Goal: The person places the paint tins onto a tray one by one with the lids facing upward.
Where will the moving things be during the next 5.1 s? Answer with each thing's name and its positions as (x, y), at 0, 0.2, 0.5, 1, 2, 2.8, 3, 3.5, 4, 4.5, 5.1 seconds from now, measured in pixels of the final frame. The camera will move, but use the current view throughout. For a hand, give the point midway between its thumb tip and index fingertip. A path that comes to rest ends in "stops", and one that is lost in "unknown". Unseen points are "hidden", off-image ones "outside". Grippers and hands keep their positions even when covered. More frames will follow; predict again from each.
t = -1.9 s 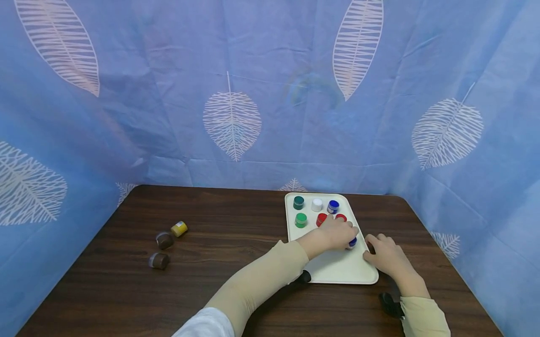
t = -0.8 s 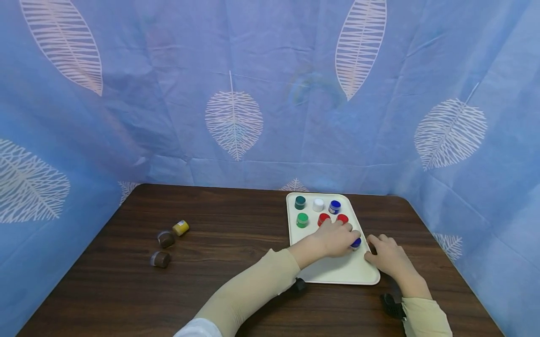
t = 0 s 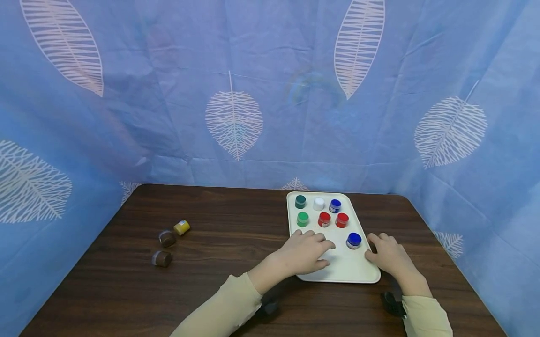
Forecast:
yellow paint tin: (181, 227) (181, 227) (181, 227) (181, 227) hidden (184, 226) (184, 226) (191, 224) (203, 220) (220, 219) (243, 225)
left hand: (338, 257) (325, 255) (307, 249) (278, 228) (195, 215) (187, 230) (188, 230) (196, 226) (211, 220) (229, 220) (252, 226)

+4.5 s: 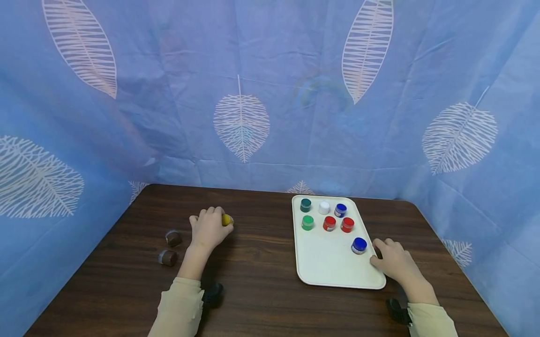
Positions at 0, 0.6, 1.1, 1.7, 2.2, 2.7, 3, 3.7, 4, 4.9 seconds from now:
yellow paint tin: (225, 220) (248, 226) (268, 230) (290, 233) (311, 238) (326, 240) (332, 244) (338, 246) stops
left hand: (234, 221) (257, 228) (276, 232) (298, 234) (317, 239) (332, 243) (338, 244) (345, 246) (346, 246) (327, 237)

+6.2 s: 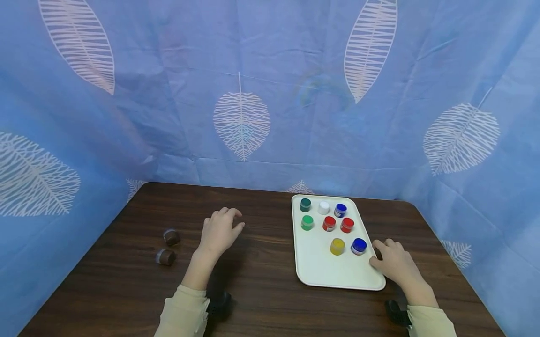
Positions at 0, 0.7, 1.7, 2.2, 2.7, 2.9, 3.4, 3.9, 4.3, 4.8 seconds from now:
brown paint tin: (171, 237) (171, 237) (171, 237) (174, 235) (184, 224) (194, 221) (217, 219) (241, 223) (261, 230) (291, 237)
left hand: (249, 221) (208, 214) (174, 227) (180, 231) (196, 225) (204, 222) (227, 219) (250, 221) (271, 227) (298, 237)

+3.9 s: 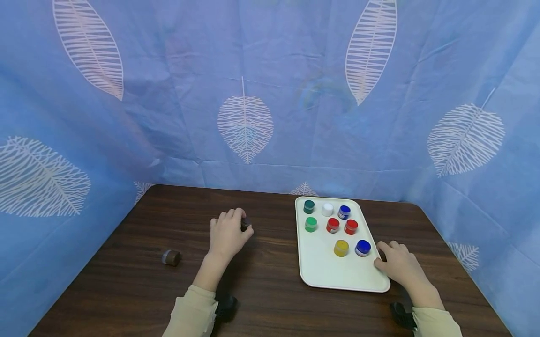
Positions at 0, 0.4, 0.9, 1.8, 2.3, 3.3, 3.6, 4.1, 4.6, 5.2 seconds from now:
brown paint tin: (245, 224) (264, 231) (294, 238) (317, 242) stops
left hand: (253, 223) (274, 228) (302, 238) (325, 243) (323, 241) (301, 239) (285, 237) (247, 228) (203, 224) (165, 240)

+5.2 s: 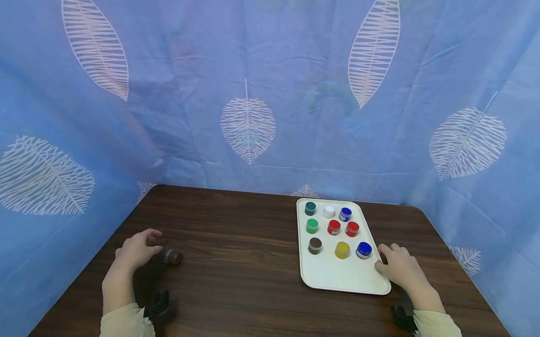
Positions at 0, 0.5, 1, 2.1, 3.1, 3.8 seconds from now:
brown paint tin: (172, 257) (172, 257) (173, 258) (208, 248) (263, 248) (297, 256)
left hand: (167, 239) (173, 253) (177, 262) (217, 248) (270, 249) (304, 259)

